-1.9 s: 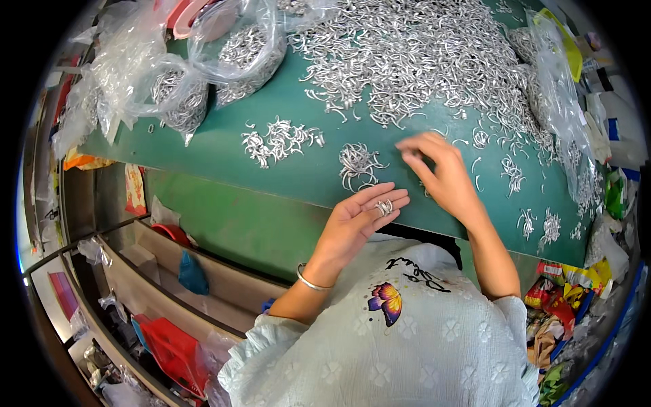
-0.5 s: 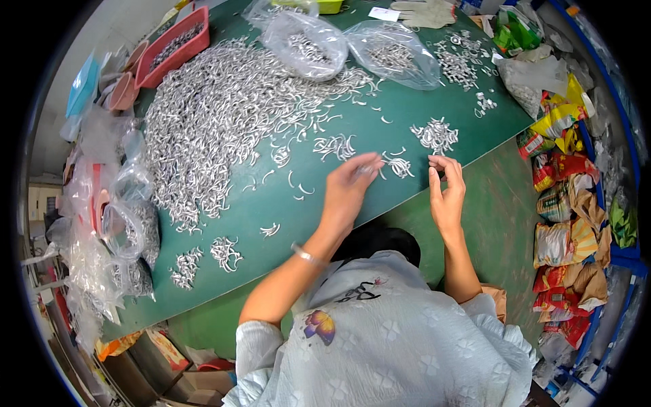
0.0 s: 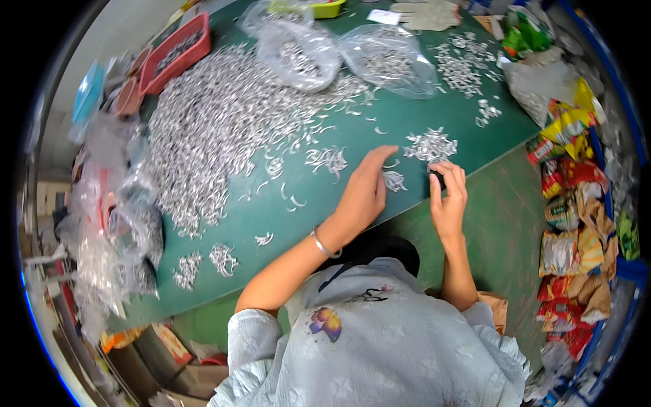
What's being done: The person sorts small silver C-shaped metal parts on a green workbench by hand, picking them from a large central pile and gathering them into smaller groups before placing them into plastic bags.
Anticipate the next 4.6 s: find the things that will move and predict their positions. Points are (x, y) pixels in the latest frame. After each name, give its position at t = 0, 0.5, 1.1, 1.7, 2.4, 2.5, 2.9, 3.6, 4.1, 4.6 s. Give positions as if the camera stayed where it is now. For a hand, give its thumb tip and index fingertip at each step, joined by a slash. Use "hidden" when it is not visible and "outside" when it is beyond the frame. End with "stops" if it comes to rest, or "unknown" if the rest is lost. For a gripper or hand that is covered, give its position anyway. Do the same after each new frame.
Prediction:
left hand: (379, 177)/(394, 152) (325, 176)/(324, 157) (252, 167)/(248, 152) (294, 216)/(289, 197) (332, 222)/(331, 212) (333, 226)/(332, 218) (325, 233)/(324, 227) (321, 241)/(321, 234) stops
right hand: (431, 177)/(430, 168) (337, 175)/(335, 149) (331, 135)/(327, 128) (335, 180)/(336, 171) (323, 162)/(320, 150) (323, 156)/(319, 149) (341, 150)/(336, 141) (318, 178)/(317, 171) (287, 181)/(280, 172) (327, 133)/(325, 129)

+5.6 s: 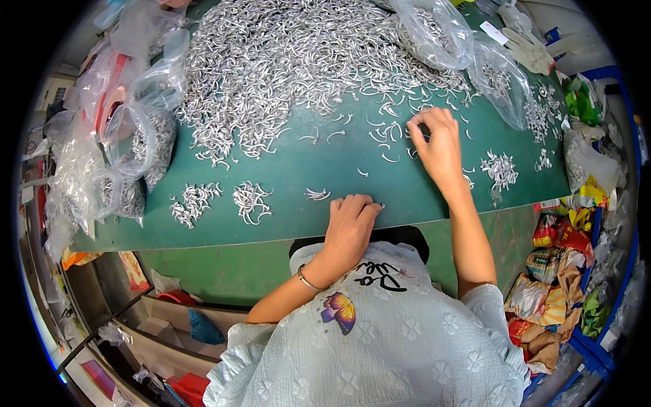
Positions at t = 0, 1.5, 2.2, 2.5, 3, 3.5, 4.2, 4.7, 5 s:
left hand: (372, 216)/(379, 207) (374, 215)/(385, 204) (371, 215)/(382, 206) (371, 216)/(383, 207) (371, 216)/(383, 206) (373, 218)/(383, 206) (375, 217)/(385, 199) (381, 212)/(387, 198) (386, 210)/(392, 196)
right hand: (407, 127)/(412, 126) (401, 125)/(414, 98) (385, 134)/(394, 106) (419, 131)/(416, 120) (407, 133)/(409, 125) (406, 125)/(408, 119) (394, 175)/(398, 173) (402, 161)/(408, 157) (403, 181)/(406, 169)

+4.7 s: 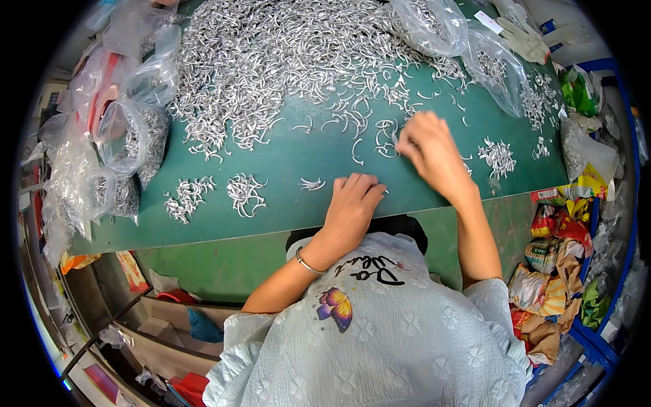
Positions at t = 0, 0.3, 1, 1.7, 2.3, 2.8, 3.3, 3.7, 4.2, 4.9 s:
left hand: (378, 202)/(384, 187) (383, 199)/(389, 184) (362, 190)/(371, 175) (361, 165)/(374, 146) (358, 158)/(358, 148) (355, 160)/(358, 144) (369, 207)/(373, 187) (377, 200)/(384, 182) (329, 162)/(328, 143) (320, 153)/(316, 140)
right hand: (399, 149)/(404, 145) (400, 169)/(403, 157) (399, 143)/(400, 120) (408, 112)/(415, 106) (378, 121)/(382, 107) (412, 107)/(415, 98) (402, 173)/(403, 164) (363, 157)/(358, 139) (355, 123)/(351, 111) (366, 120)/(369, 111)

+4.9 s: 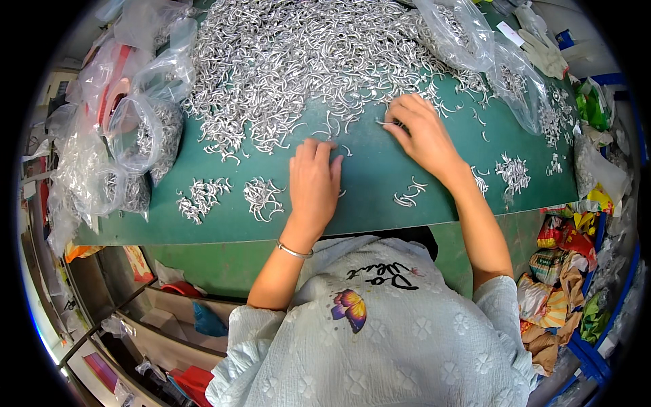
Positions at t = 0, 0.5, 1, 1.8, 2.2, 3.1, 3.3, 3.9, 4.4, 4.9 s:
left hand: (339, 160)/(335, 147) (342, 161)/(341, 144) (366, 170)/(375, 150) (381, 183)/(385, 167) (378, 194)/(394, 174) (348, 197)/(353, 187) (338, 196)/(338, 186) (327, 192)/(327, 182) (344, 181)/(352, 162) (352, 195)/(361, 180)
right hand: (387, 129)/(390, 121) (394, 136)/(396, 127) (409, 142)/(412, 135) (404, 153)/(407, 140) (384, 147)/(380, 136) (372, 158)/(366, 146) (361, 140)/(358, 123) (338, 143)/(337, 133) (367, 141)/(360, 125) (411, 100)/(409, 90)

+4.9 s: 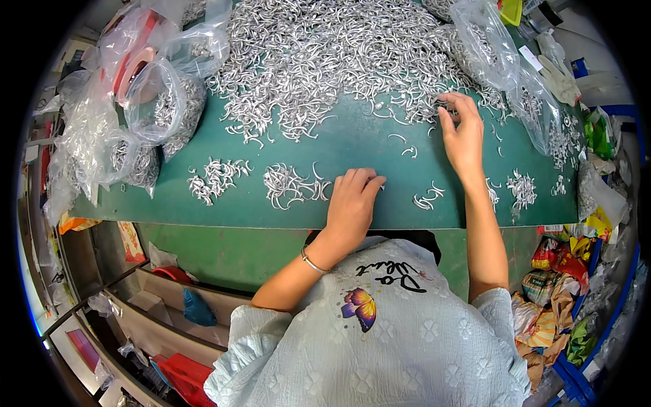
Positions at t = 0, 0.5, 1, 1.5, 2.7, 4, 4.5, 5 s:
right hand: (437, 109)/(436, 99) (390, 131)/(394, 125) (430, 151)/(435, 147) (418, 157)/(421, 148) (398, 144)/(403, 140) (396, 162)/(400, 157) (397, 150)/(398, 140) (363, 154)/(365, 149)

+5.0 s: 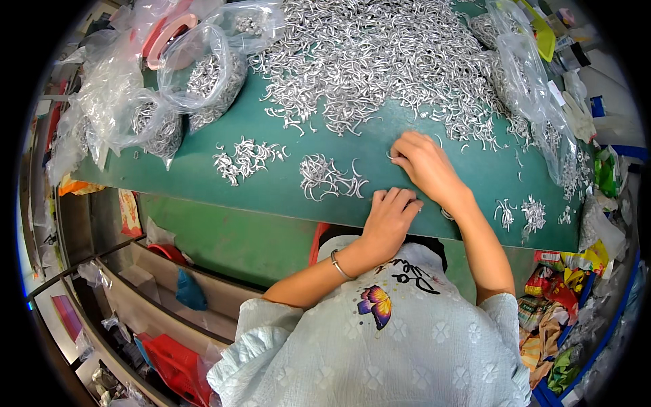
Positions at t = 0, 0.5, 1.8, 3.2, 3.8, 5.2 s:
left hand: (406, 214)/(419, 203) (371, 188)/(379, 173) (400, 199)/(413, 191) (399, 192)/(408, 183) (393, 193)/(404, 174) (399, 201)/(410, 191)
right hand: (398, 159)/(400, 154) (422, 173)/(425, 169) (472, 106)/(459, 95) (403, 144)/(403, 136) (409, 184)/(407, 174) (448, 155)/(452, 149)

